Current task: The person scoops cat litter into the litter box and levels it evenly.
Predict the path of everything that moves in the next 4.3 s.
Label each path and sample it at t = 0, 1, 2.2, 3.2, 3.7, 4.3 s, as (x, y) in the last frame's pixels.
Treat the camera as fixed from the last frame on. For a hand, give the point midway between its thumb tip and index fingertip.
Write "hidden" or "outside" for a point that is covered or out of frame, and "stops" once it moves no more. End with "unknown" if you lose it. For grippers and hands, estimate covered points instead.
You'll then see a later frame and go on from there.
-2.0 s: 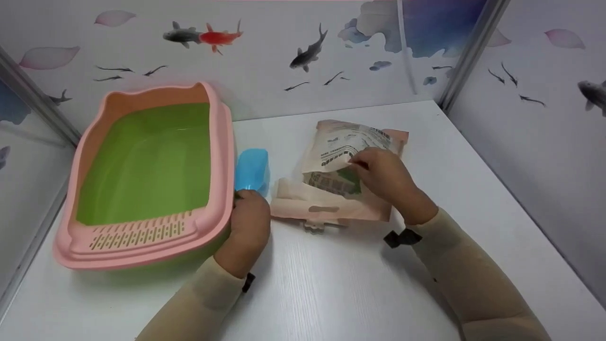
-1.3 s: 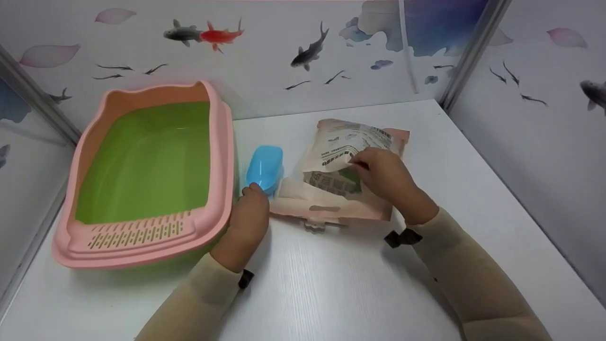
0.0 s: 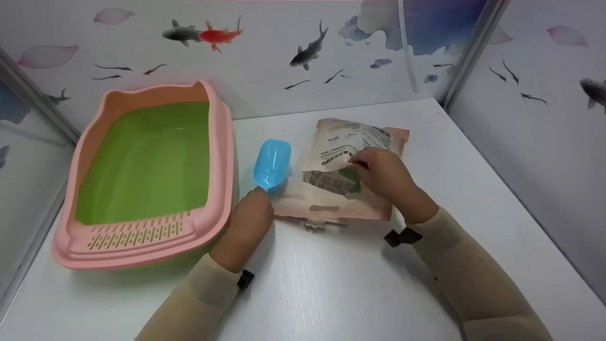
blue plastic scoop: (272, 167) (289, 167) (317, 195) (328, 190) (333, 188) (337, 181)
left hand: (270, 203) (267, 202) (286, 214) (308, 202) (317, 200) (324, 195)

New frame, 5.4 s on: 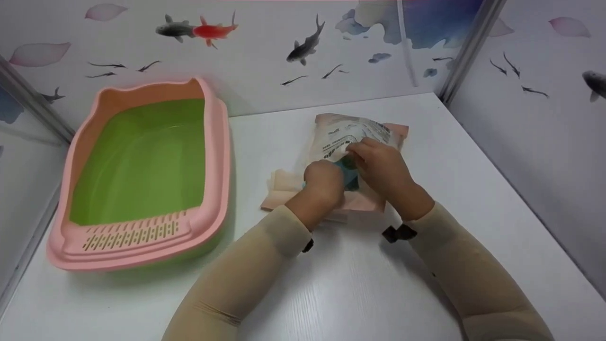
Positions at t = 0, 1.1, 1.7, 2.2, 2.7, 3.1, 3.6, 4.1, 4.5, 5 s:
blue plastic scoop: (347, 173) (350, 166) (351, 164) (348, 169) (346, 170) (344, 169) (340, 169) (334, 171) (331, 173) (326, 176)
left hand: (337, 185) (345, 181) (344, 179) (339, 176) (336, 179) (333, 180) (327, 181) (307, 184) (304, 191) (290, 196)

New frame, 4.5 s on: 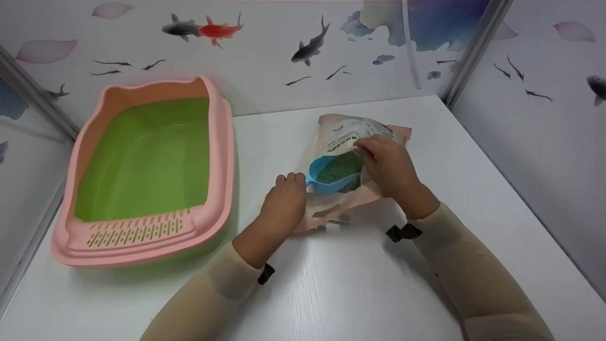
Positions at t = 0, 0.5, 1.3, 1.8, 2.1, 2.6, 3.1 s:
blue plastic scoop: (334, 173) (329, 177) (311, 172) (288, 152) (274, 141) (248, 125) (219, 115)
left hand: (307, 191) (293, 196) (274, 195) (258, 177) (246, 169) (226, 155) (197, 152)

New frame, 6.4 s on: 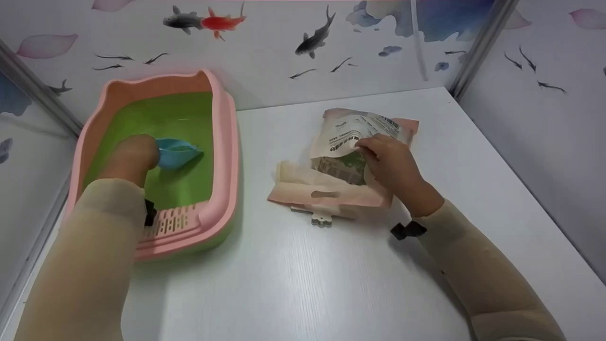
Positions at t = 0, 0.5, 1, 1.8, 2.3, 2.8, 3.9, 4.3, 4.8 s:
blue plastic scoop: hidden hidden (174, 151) (161, 144) (160, 143) (158, 139) (195, 121) (233, 131) (271, 148)

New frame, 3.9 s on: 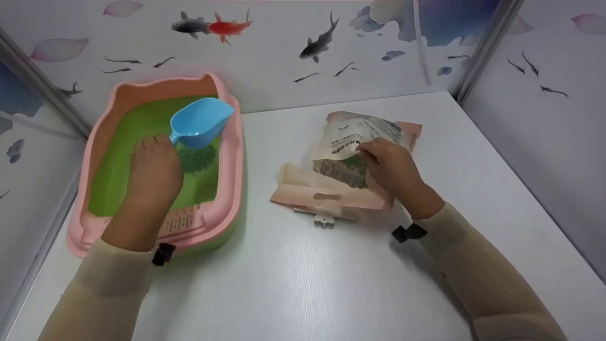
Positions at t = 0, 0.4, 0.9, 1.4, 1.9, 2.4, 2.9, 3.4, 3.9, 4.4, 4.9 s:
blue plastic scoop: (201, 123) (238, 133) (275, 149) (302, 165) (314, 179) (321, 182) (328, 180) (335, 176) (337, 175) (342, 172) (348, 170)
left hand: (172, 156) (208, 162) (244, 175) (266, 188) (279, 199) (291, 199) (301, 196) (313, 192) (321, 190) (329, 183) (336, 180)

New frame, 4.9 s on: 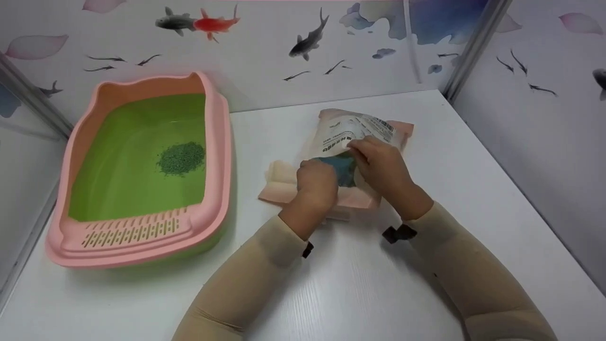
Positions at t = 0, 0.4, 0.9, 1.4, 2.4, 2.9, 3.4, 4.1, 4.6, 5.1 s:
blue plastic scoop: (339, 170) (344, 166) (346, 161) (345, 159) (345, 158) (347, 157) (344, 158) (341, 157) stops
left hand: (327, 180) (328, 173) (323, 181) (333, 170) (332, 171) (337, 168) (329, 170) (329, 168) (327, 168) (325, 172)

